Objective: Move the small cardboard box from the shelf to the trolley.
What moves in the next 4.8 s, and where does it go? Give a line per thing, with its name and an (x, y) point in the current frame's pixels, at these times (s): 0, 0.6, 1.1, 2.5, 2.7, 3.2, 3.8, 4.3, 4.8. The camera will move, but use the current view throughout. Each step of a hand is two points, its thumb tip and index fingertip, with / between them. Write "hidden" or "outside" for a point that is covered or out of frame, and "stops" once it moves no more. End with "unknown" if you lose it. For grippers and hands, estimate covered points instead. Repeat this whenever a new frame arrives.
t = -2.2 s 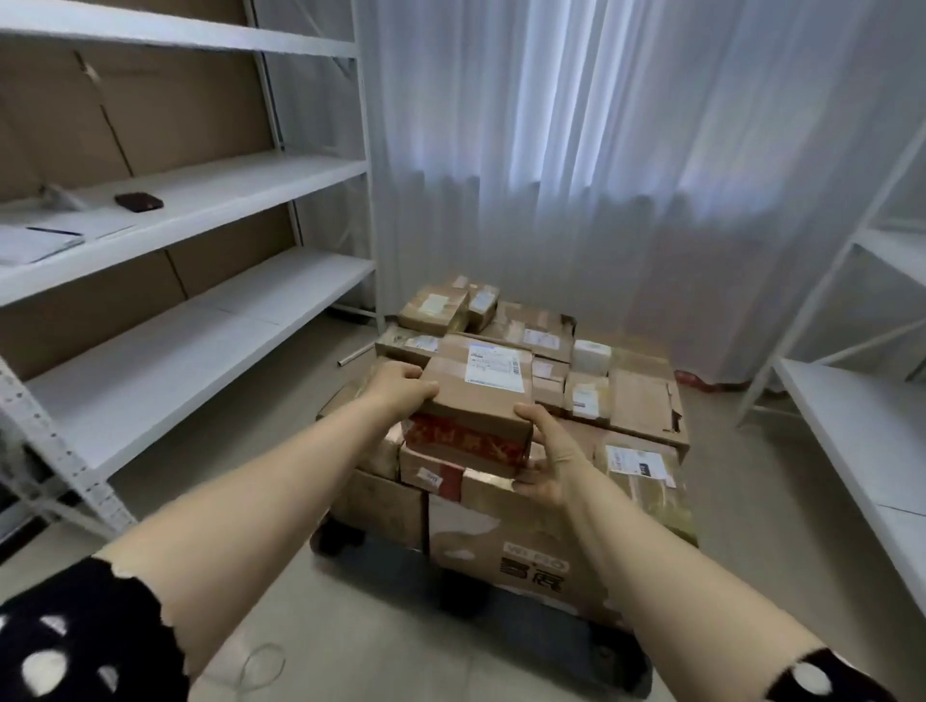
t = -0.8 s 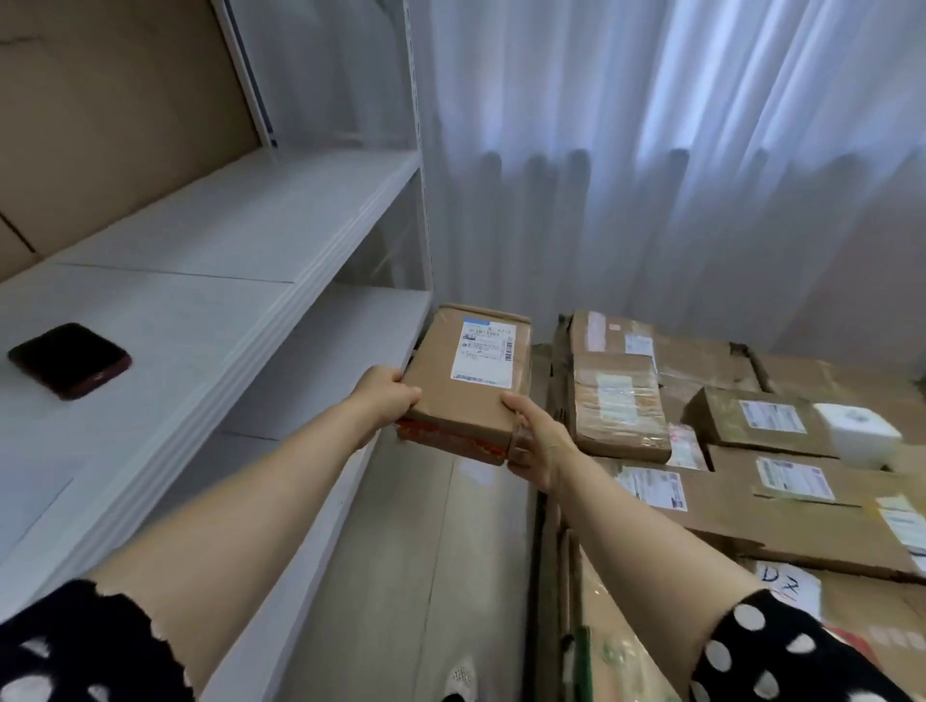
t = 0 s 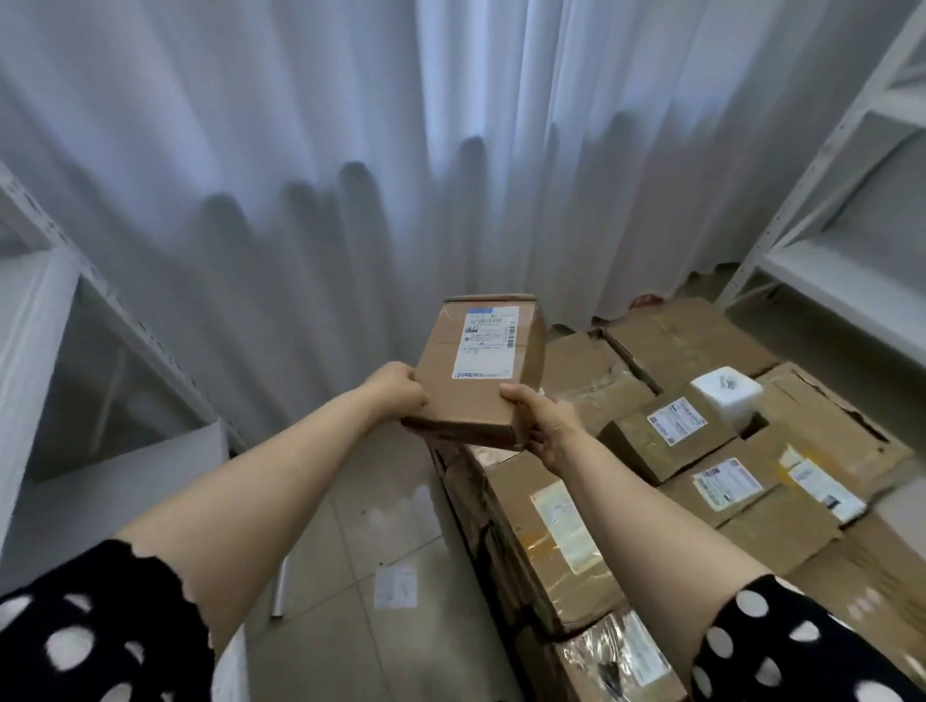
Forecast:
cardboard box with red printed tape: (480, 365) (608, 344) (595, 363) (578, 398) (575, 393) (567, 376) (589, 363) stops
worn cardboard box with black printed characters: (480, 457) (520, 386) (517, 411) (510, 425) (511, 425) (506, 426) (500, 429) (486, 410) (495, 423)
left hand: (421, 398)/(425, 401) (513, 352)/(513, 344) (511, 382)/(534, 377) (485, 399)/(499, 367) (483, 398)/(494, 363) (482, 403)/(483, 364) (486, 395)/(477, 386) (474, 374)/(460, 363) (515, 392)/(547, 375)
right hand: (499, 393)/(518, 399) (602, 375)/(659, 352) (596, 394)/(639, 370) (584, 437)/(614, 408) (586, 421)/(610, 392) (589, 392)/(602, 374) (528, 404)/(548, 416) (519, 384)/(538, 396) (570, 399)/(604, 369)

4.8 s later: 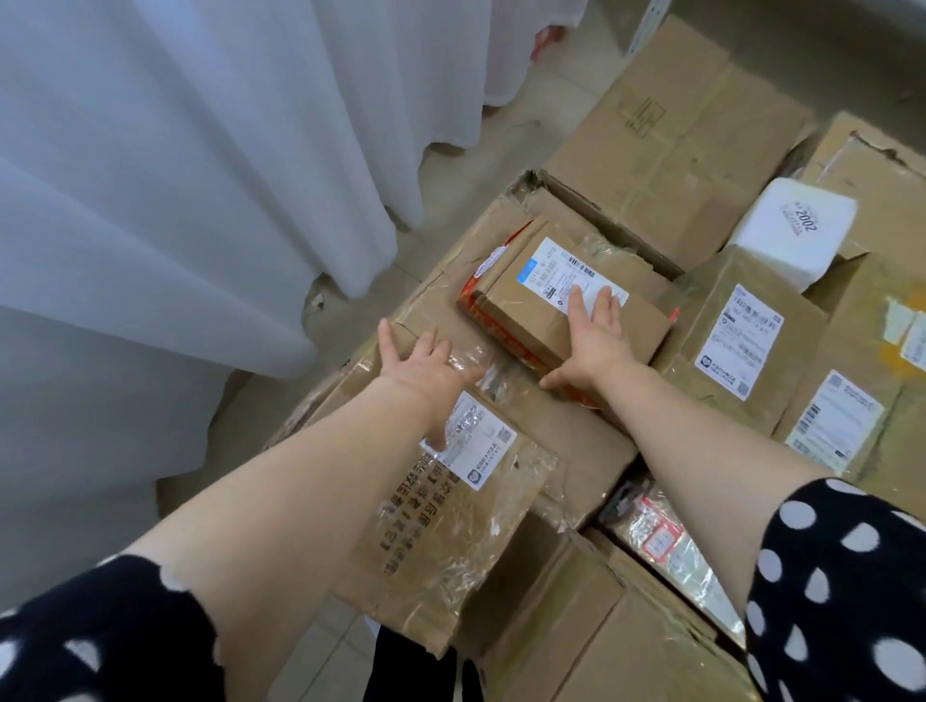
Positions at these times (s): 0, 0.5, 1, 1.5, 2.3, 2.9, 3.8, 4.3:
cardboard box with red printed tape: (561, 304) (517, 326) (494, 334) (509, 319) stops
worn cardboard box with black printed characters: (431, 499) (421, 500) (420, 500) (503, 571) stops
left hand: (445, 444)/(486, 359) (458, 416)/(443, 299) (442, 417)/(417, 289) (594, 533)/(591, 359) unknown
right hand: (542, 378)/(581, 286) (513, 359)/(553, 292) (486, 372)/(529, 301) (737, 501)/(759, 443) unknown

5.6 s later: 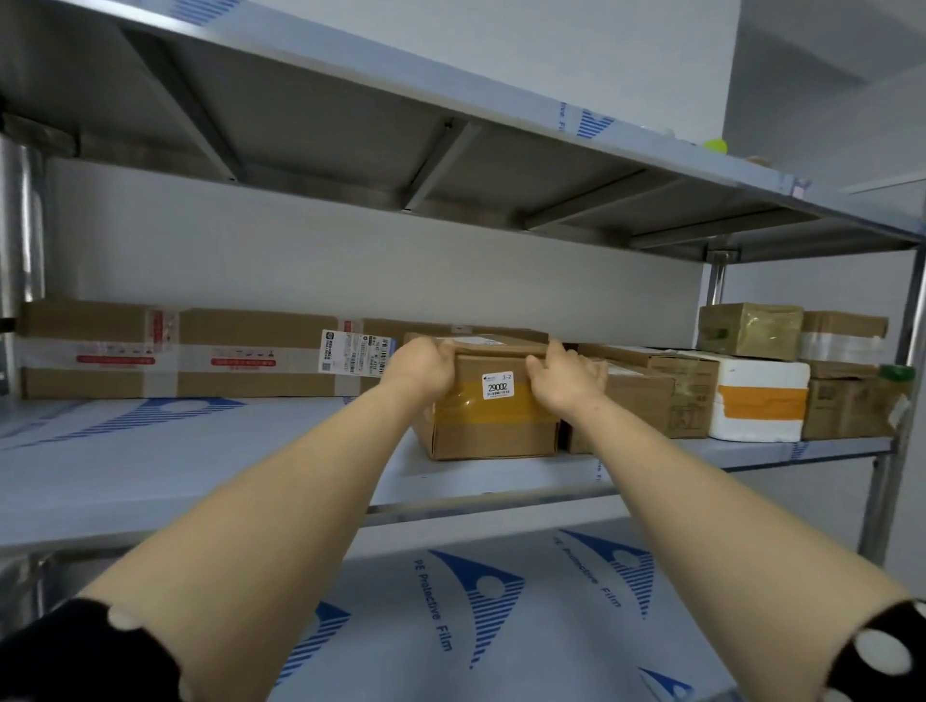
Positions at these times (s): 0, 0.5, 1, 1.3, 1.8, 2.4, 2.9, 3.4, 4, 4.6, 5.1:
cardboard box with yellow tape: (489, 401) (457, 405) (315, 441) outside hidden hidden hidden hidden hidden hidden hidden
left hand: (449, 334)/(440, 357) (408, 331)/(394, 343) (272, 454)/(189, 451) unknown
right hand: (535, 352)/(555, 343) (511, 335)/(515, 346) (413, 435)/(408, 414) outside unknown

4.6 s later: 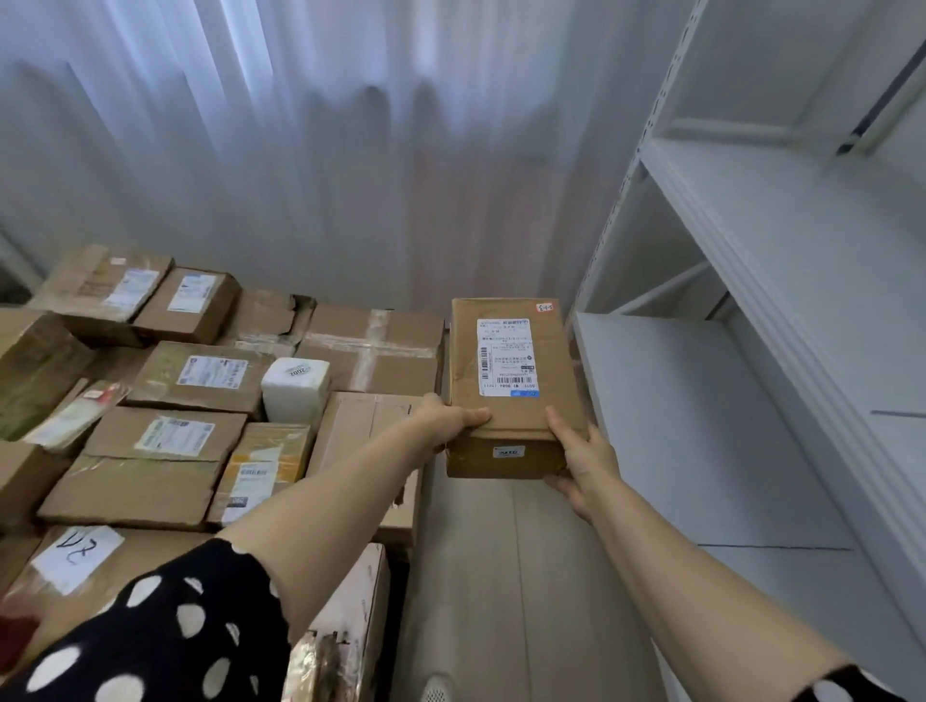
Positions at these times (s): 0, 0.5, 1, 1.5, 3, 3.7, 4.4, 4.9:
cardboard box with yellow tape: (509, 384) (425, 283) (333, 274) (282, 306) (249, 317) (254, 324) stops
left hand: (495, 410)/(459, 415) (419, 303)/(408, 308) (337, 289)/(331, 297) (254, 328)/(252, 334) (270, 323)/(244, 330) (373, 283)/(348, 278) (583, 367)/(559, 326) (796, 682)/(760, 563)
right hand: (544, 408)/(559, 412) (453, 292)/(462, 293) (361, 266)/(370, 265) (308, 289)/(317, 288) (286, 302)/(305, 300) (389, 288)/(404, 279) (598, 402)/(620, 358) outside/(829, 641)

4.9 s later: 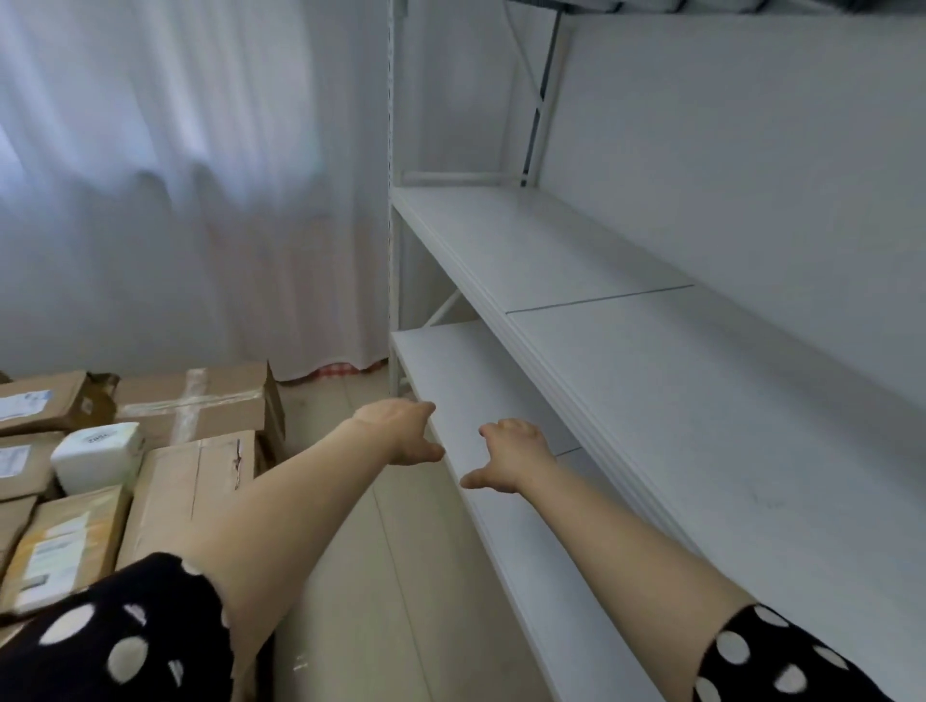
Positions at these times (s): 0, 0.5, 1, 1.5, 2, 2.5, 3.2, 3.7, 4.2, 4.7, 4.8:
left hand: (445, 445)/(432, 398) outside unknown
right hand: (457, 476)/(484, 433) outside unknown

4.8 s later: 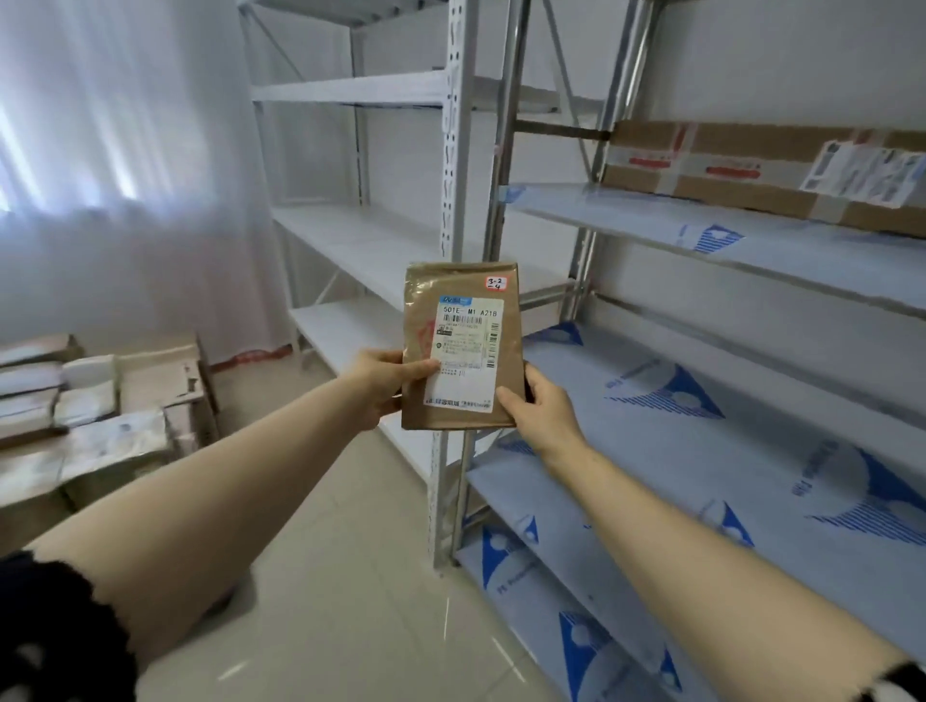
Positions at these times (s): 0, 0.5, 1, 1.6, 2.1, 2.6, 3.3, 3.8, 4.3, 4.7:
small cardboard box wrapped in clear tape: (462, 346) (304, 351) (278, 324) (222, 312) (194, 291) (183, 274) (115, 285) (64, 307) (40, 333) (39, 333)
left hand: (442, 368)/(435, 365) (280, 358)/(275, 354) (263, 322)/(255, 320) (210, 313)/(203, 314) (182, 289)/(178, 293) (174, 268)/(172, 271) (105, 280)/(97, 282) (52, 303)/(39, 306) (34, 326)/(17, 330) (37, 329)/(3, 335)
right hand: (499, 387)/(493, 360) (323, 368)/(322, 355) (300, 332)/(294, 326) (243, 308)/(235, 303) (210, 284)/(207, 281) (198, 269)/(197, 272) (125, 278)/(129, 284) (78, 304)/(80, 309) (57, 334)/(56, 338) (65, 324)/(55, 325)

